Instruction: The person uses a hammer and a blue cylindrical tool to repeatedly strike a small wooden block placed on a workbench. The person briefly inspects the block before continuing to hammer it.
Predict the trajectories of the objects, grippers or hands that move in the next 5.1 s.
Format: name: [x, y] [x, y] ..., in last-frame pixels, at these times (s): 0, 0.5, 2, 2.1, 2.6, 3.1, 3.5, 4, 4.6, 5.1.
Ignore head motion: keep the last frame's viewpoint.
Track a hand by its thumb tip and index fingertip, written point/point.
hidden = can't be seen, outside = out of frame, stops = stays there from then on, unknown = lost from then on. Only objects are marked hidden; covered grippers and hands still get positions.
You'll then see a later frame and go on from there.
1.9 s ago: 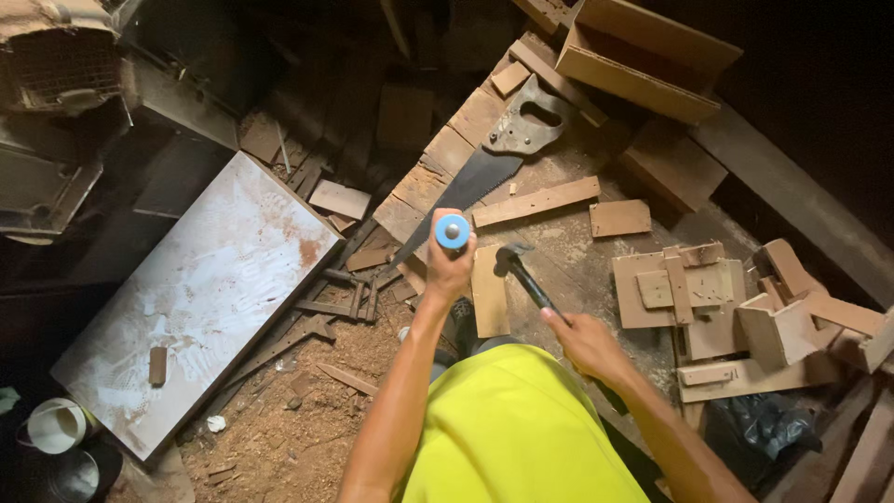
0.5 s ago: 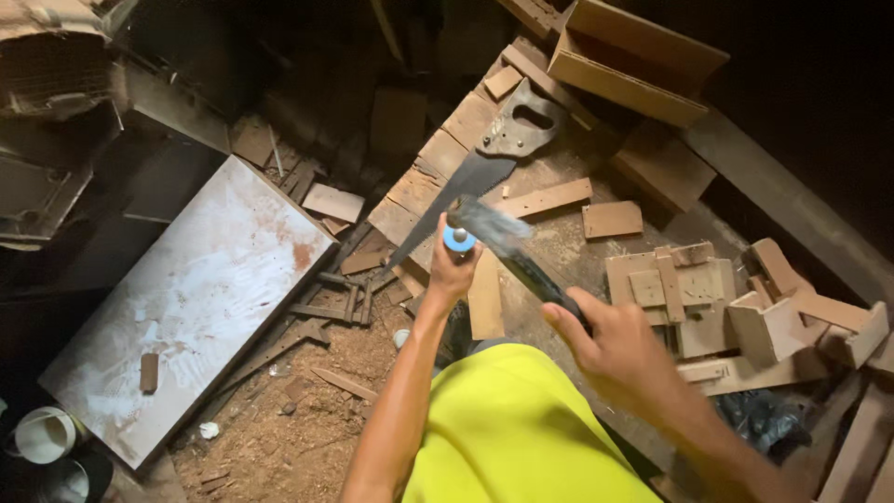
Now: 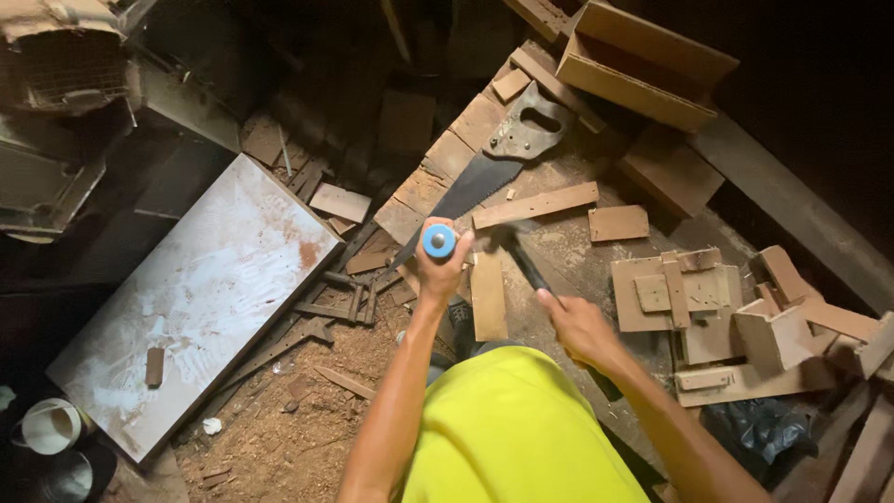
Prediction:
claw hammer with black handle: [529, 271] [516, 292] [527, 257] [547, 223] [530, 262] [531, 260] [517, 285] stops
blue-handled chisel: [439, 242] [437, 237] [457, 240] [457, 242] [456, 239] [454, 241] [434, 244] [427, 244] [424, 243] [429, 249]
left hand: [468, 236]/[456, 234] [468, 226]/[455, 237] [483, 229]/[467, 232] [480, 230]/[464, 233] [479, 234]/[463, 231] [478, 240]/[461, 232] [463, 235]/[454, 240] [457, 233]/[445, 240] stops
right hand: [542, 299]/[555, 332] [528, 308]/[546, 342] [544, 286]/[554, 317] [566, 267]/[573, 302] [556, 301]/[566, 331] [557, 302]/[568, 332] [528, 303]/[542, 331] [527, 307]/[545, 335] stops

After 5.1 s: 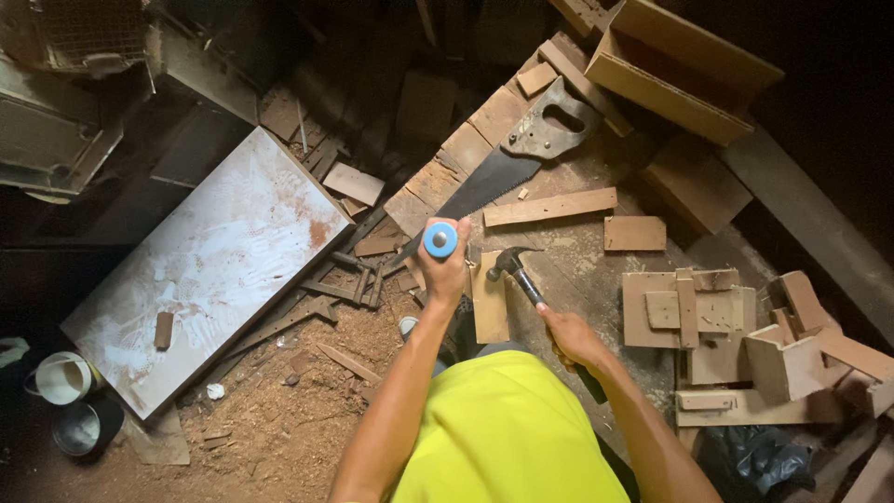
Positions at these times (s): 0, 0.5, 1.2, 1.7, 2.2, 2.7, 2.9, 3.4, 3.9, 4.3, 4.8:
claw hammer with black handle: [529, 286] [530, 287] [529, 286] [530, 282] [532, 277] [556, 271] [541, 261] [524, 289] stops
blue-handled chisel: [440, 240] [435, 246] [425, 246] [456, 243] [466, 241] [470, 227] [483, 236] [438, 240] [448, 234] [452, 238] [447, 242]
left hand: [465, 223]/[460, 234] [457, 226]/[453, 239] [448, 225]/[446, 239] [481, 230]/[468, 234] [488, 241]/[473, 225] [488, 233]/[471, 216] [498, 242]/[482, 220] [466, 229]/[455, 232] [480, 220]/[465, 235] [486, 227]/[469, 241] [478, 229]/[462, 244]
right hand: [539, 307]/[556, 338] [539, 309]/[554, 338] [542, 308]/[557, 338] [539, 301]/[545, 328] [560, 325]/[564, 349] [567, 314]/[582, 330] [563, 309]/[573, 330] [535, 310]/[545, 335] stops

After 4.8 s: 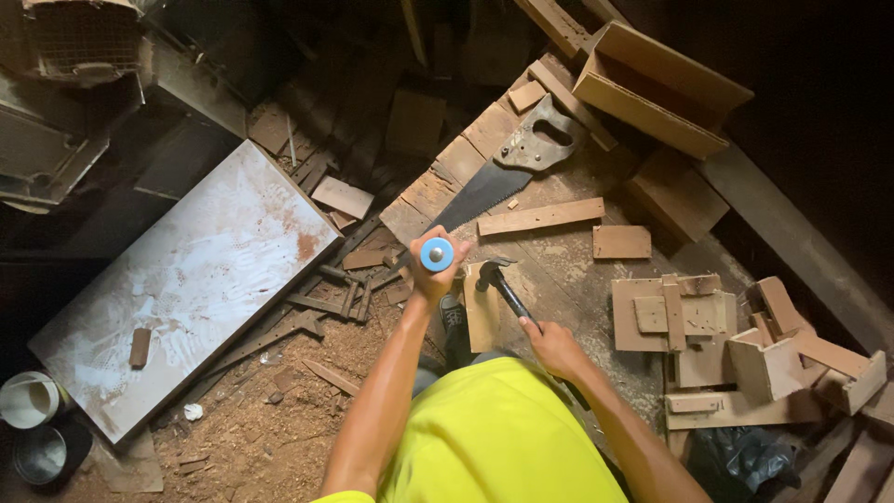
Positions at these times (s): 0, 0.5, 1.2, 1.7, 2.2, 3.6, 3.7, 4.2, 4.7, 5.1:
claw hammer with black handle: [510, 296] [510, 297] [508, 296] [510, 294] [514, 288] [521, 288] [536, 294] [525, 284] [509, 324] [511, 322]
blue-handled chisel: [436, 254] [436, 257] [440, 257] [441, 255] [445, 254] [462, 256] [466, 262] [454, 270] [383, 233] [419, 243]
left hand: [467, 241]/[451, 256] [465, 244]/[451, 259] [472, 244]/[456, 256] [471, 243]/[454, 258] [473, 237]/[459, 255] [485, 255]/[475, 259] [488, 251]/[473, 261] [478, 254]/[469, 264] [395, 210]/[401, 225] [435, 221]/[438, 240]
right hand: [523, 319]/[534, 349] [523, 319]/[534, 351] [522, 320]/[533, 349] [525, 320]/[534, 346] [527, 308]/[536, 336] [546, 339]/[558, 348] [547, 334]/[561, 342] [536, 314]/[547, 338] [521, 343]/[540, 368] [524, 342]/[542, 368]

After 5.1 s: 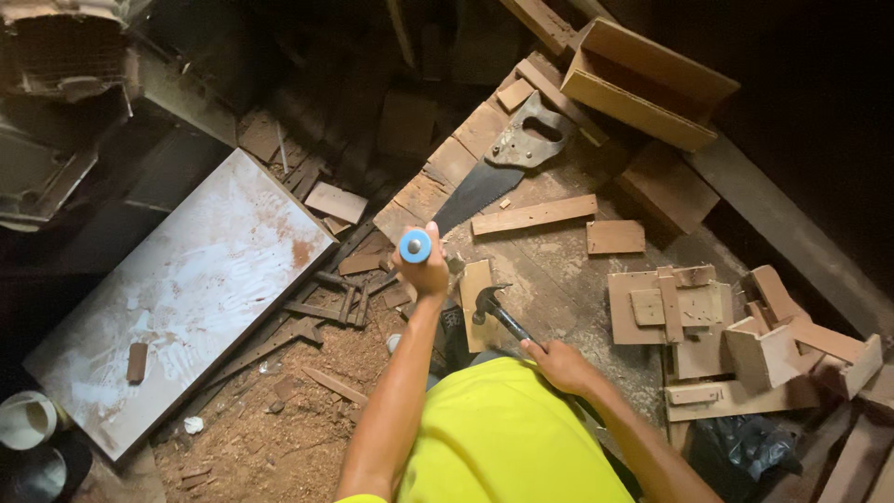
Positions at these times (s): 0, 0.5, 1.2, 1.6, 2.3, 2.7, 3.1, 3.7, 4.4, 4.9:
claw hammer with black handle: [510, 323] [508, 322] [532, 309] [547, 299] [596, 286] [585, 252] [555, 276] [524, 306] [546, 275] [562, 314]
blue-handled chisel: [415, 247] [394, 246] [429, 255] [465, 254] [473, 250] [476, 248] [471, 252] [468, 255] [474, 249] [414, 235]
left hand: [430, 225]/[434, 243] [397, 219]/[412, 233] [450, 237]/[452, 245] [496, 249]/[472, 265] [500, 244]/[481, 253] [499, 243]/[483, 256] [496, 249]/[482, 257] [497, 252]/[481, 261] [493, 242]/[479, 254] [446, 217]/[445, 230]
right hand: [523, 342]/[542, 367] [524, 343]/[541, 369] [541, 340]/[549, 359] [558, 332]/[568, 364] [579, 350]/[579, 349] [582, 326]/[582, 335] [572, 339]/[582, 355] [541, 341]/[553, 344] [552, 322]/[570, 344] [563, 362]/[579, 372]

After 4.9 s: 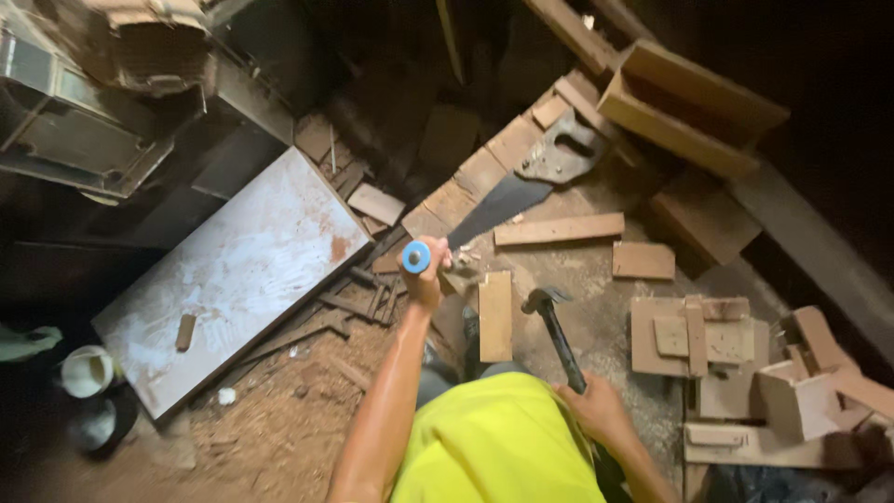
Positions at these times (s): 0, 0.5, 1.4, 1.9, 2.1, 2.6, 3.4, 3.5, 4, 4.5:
claw hammer with black handle: [557, 340] [566, 333] [615, 326] [592, 281] [539, 310] [536, 319] [575, 295] [550, 313] [535, 320] [561, 312]
blue-handled chisel: [416, 257] [463, 290] [476, 286] [484, 280] [483, 275] [478, 277] [489, 286] [492, 285] [481, 287] [407, 270]
left hand: [446, 242]/[445, 253] [494, 278]/[482, 295] [497, 278]/[485, 287] [505, 274]/[493, 282] [503, 277]/[496, 276] [503, 273]/[493, 277] [507, 281]/[493, 289] [507, 281]/[493, 289] [502, 281]/[488, 289] [438, 258]/[438, 268]
right hand: [557, 387]/[573, 398] [557, 379]/[564, 384] [559, 349]/[569, 368] [562, 328]/[573, 354] [580, 363]/[579, 358] [589, 373]/[592, 376] [567, 344]/[572, 349] [561, 349]/[561, 339] [564, 350]/[566, 357] [575, 367]/[577, 370]

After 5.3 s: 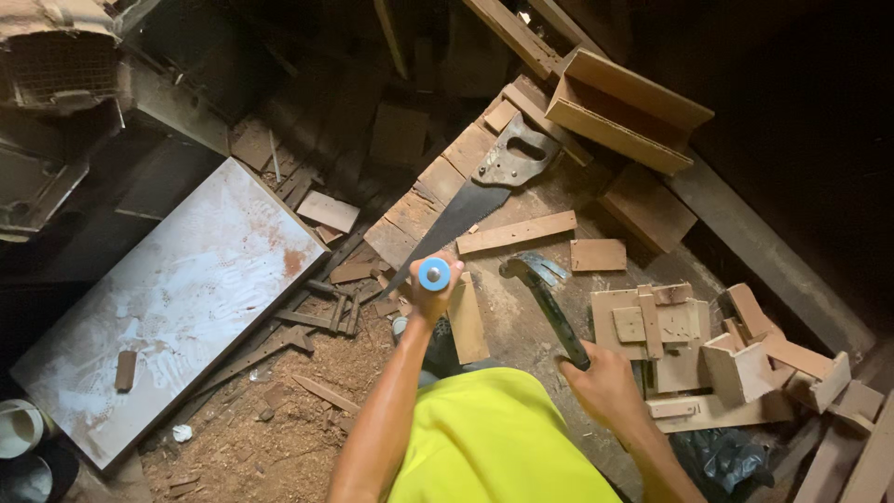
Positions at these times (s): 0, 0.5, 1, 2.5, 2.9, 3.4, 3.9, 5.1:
claw hammer with black handle: [553, 310] [530, 301] [539, 296] [565, 313] [549, 292] [527, 306] [552, 281] [534, 284]
blue-handled chisel: [434, 274] [458, 274] [465, 270] [467, 276] [468, 273] [458, 266] [461, 251] [467, 249]
left hand: [461, 263]/[456, 276] [479, 268]/[468, 275] [485, 268]/[471, 275] [488, 271]/[476, 275] [489, 272]/[475, 281] [481, 259]/[471, 264] [480, 241]/[472, 249] [487, 246]/[478, 251]
right hand: [562, 364]/[564, 370] [549, 340]/[554, 336] [550, 335]/[555, 343] [556, 339]/[555, 334] [571, 343]/[563, 340] [568, 356]/[567, 359] [571, 332]/[574, 336] [542, 329]/[543, 338]

